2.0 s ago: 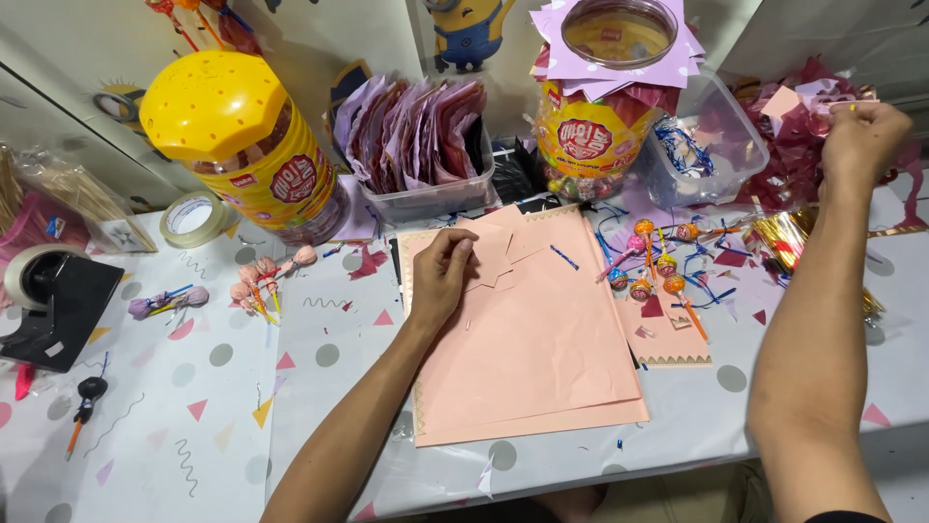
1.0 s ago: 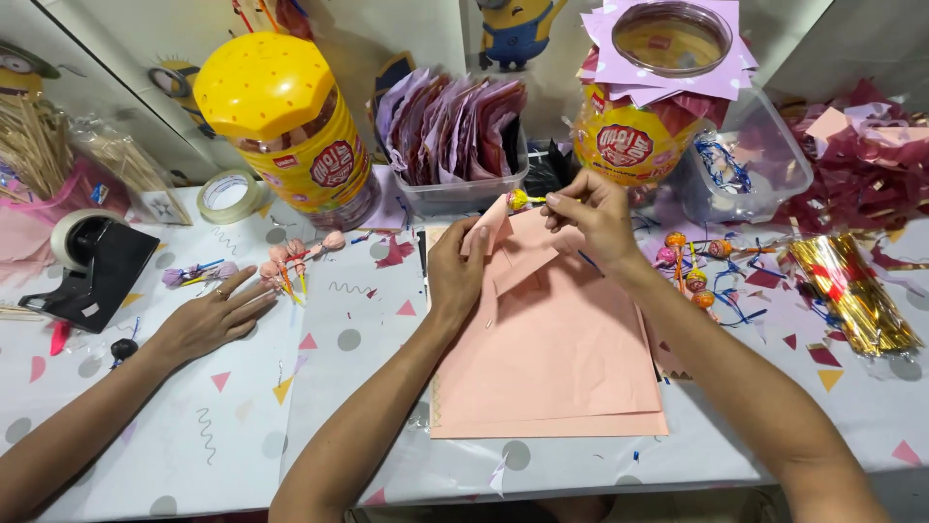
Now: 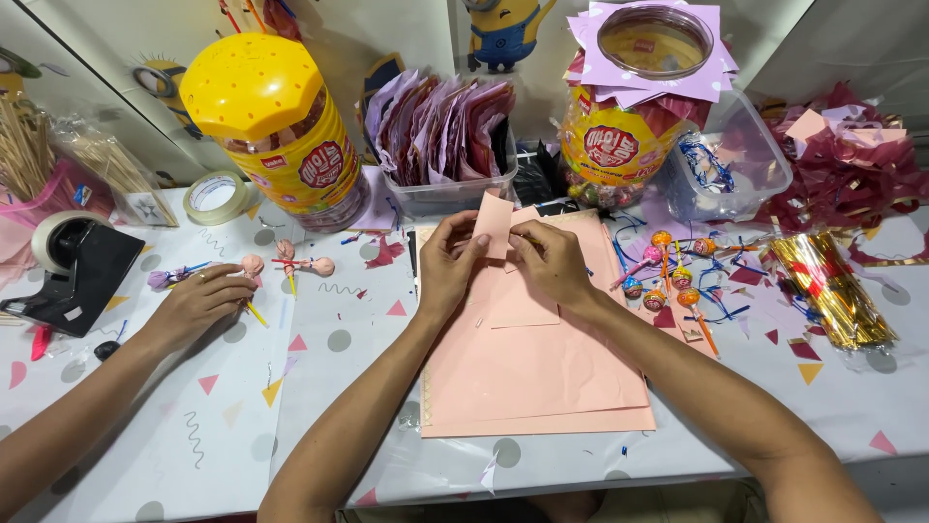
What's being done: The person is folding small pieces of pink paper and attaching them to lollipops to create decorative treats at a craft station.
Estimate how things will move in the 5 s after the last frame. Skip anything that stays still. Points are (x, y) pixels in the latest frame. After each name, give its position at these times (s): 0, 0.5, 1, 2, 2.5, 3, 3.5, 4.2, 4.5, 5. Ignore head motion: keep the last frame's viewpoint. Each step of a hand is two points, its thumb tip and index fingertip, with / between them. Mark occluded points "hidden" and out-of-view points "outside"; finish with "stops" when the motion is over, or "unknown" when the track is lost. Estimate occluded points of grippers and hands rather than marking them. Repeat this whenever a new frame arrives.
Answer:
yellow lollipop: (498, 224) (489, 236) (496, 230) (500, 242) (503, 243) (500, 246) (506, 257) (503, 264) stops
small pink wrapping paper: (492, 227) (482, 209) (490, 214) (486, 237) (482, 237) (499, 237) (509, 250) (505, 248) (511, 252) (503, 258)
left hand: (487, 236)/(477, 212) (467, 228)/(470, 201) (475, 229)/(486, 211) (490, 241)/(480, 211) (493, 240)/(477, 210) (491, 239)/(485, 222) (507, 256)/(502, 235) (527, 270)/(516, 261) (506, 267)/(503, 245) (502, 264)/(506, 251)
right hand: (509, 236)/(506, 239) (507, 241)/(504, 242) (514, 238)/(510, 238) (510, 245)/(507, 242) (497, 249)/(492, 238) (506, 239)/(507, 245) (514, 244)/(520, 251) (508, 260)/(512, 260) (512, 258)/(521, 261) (508, 260)/(512, 262)

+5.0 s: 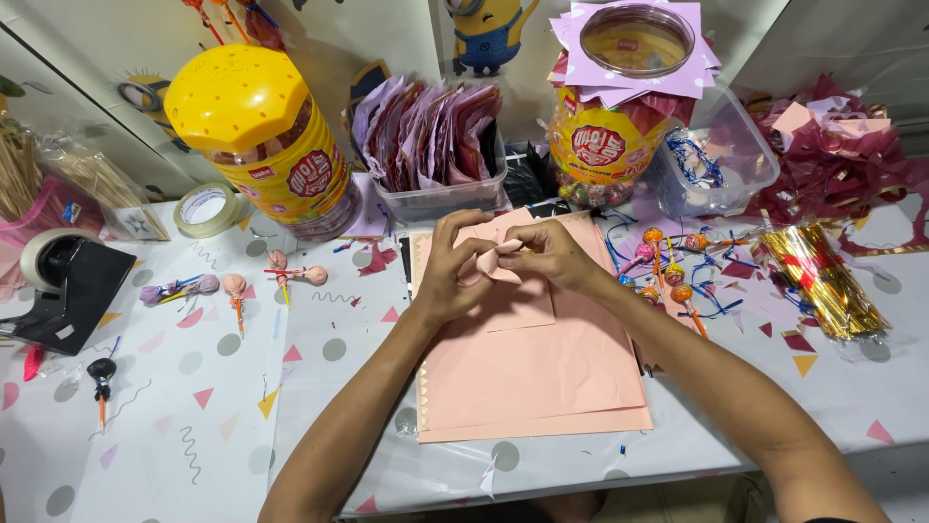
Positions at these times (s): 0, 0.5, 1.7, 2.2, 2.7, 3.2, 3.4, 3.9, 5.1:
small pink wrapping paper: (495, 260) (499, 260) (495, 258) (487, 278) (489, 270) (494, 262) (509, 251) stops
left hand: (493, 267)/(496, 253) (497, 269)/(497, 258) (521, 272)/(504, 278) (523, 267)/(510, 282) (503, 278)/(484, 271) (489, 272)/(498, 223) (510, 267)/(507, 234) (496, 256)/(500, 250) (505, 255)/(499, 243)
right hand: (500, 263)/(504, 264) (505, 267)/(506, 266) (497, 281)/(500, 281) (489, 285)/(496, 282) (482, 278)/(485, 262) (489, 271)/(491, 254) (508, 255)/(510, 238) (502, 251)/(504, 239) (501, 252)/(500, 238)

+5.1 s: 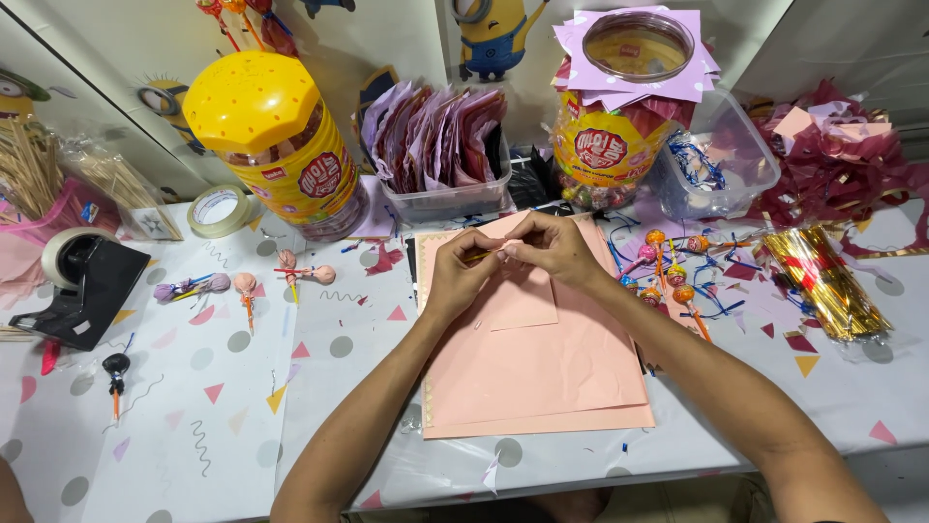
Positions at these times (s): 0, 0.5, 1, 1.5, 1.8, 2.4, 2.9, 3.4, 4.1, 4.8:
left hand: (509, 254)/(504, 243) (501, 253)/(500, 246) (516, 262)/(506, 249) (502, 251)/(502, 246) (500, 248)/(503, 243) (522, 269)/(510, 253) (513, 264)/(506, 265) (500, 244)/(492, 252) (509, 261)/(505, 257) (501, 258)/(496, 262)
right hand: (506, 251)/(505, 238) (505, 257)/(499, 243) (513, 252)/(510, 242) (508, 248)/(503, 238) (507, 240)/(501, 236) (514, 257)/(516, 255) (514, 254)/(520, 252) (502, 256)/(500, 242) (512, 251)/(510, 246) (504, 249)/(500, 235)

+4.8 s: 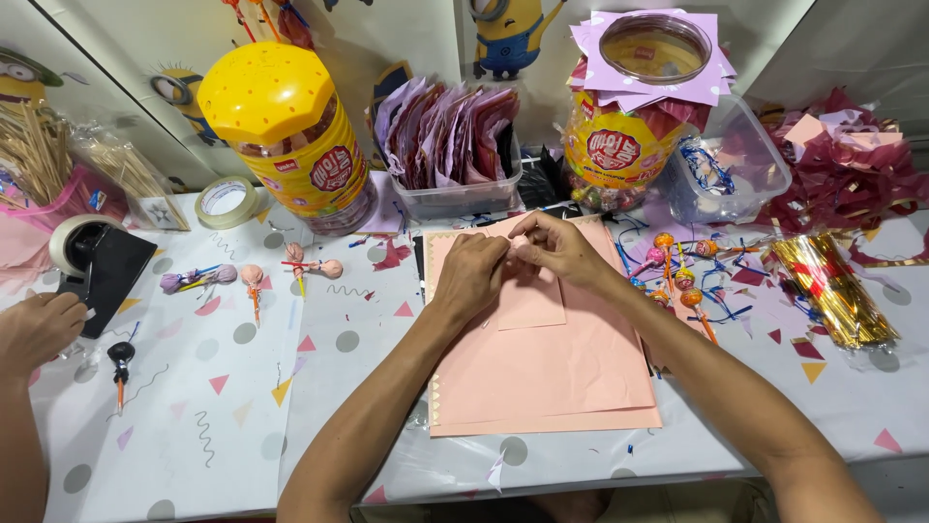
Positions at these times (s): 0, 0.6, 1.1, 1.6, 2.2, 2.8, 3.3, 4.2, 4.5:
left hand: (511, 257)/(505, 261) (520, 258)/(511, 267) (519, 260)/(506, 269) (507, 249)/(504, 257) (517, 255)/(503, 260) (517, 261)/(509, 260) (515, 246)/(513, 231) (522, 266)/(514, 272) (518, 260)/(508, 270)
right hand: (515, 248)/(511, 234) (517, 247)/(527, 249) (511, 253)/(526, 249) (507, 253)/(510, 229) (505, 259)/(510, 240) (506, 259)/(533, 249) (512, 255)/(524, 240) (503, 267)/(519, 248) (502, 265)/(520, 250)

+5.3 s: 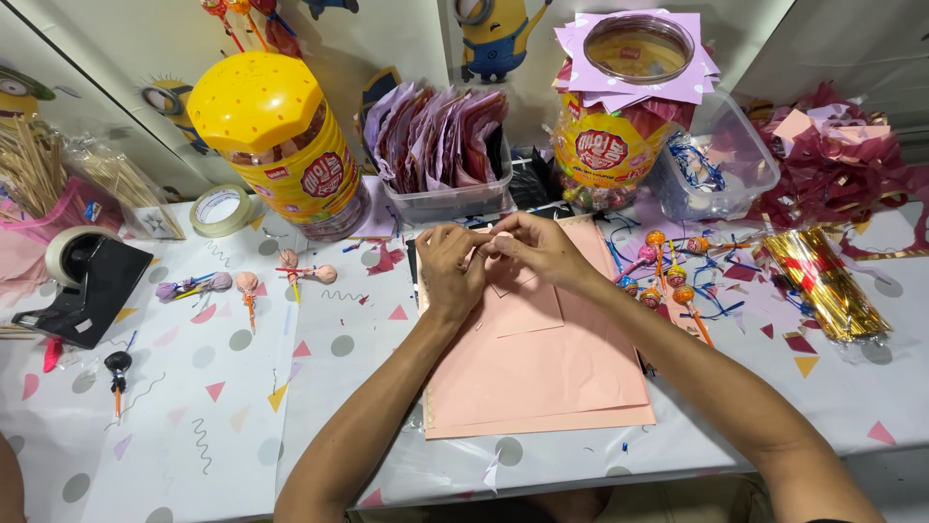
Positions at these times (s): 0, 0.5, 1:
left hand: (495, 241)/(492, 239) (510, 255)/(507, 250) (485, 235)/(495, 244)
right hand: (491, 242)/(486, 238) (508, 230)/(512, 248) (750, 149)/(727, 154)

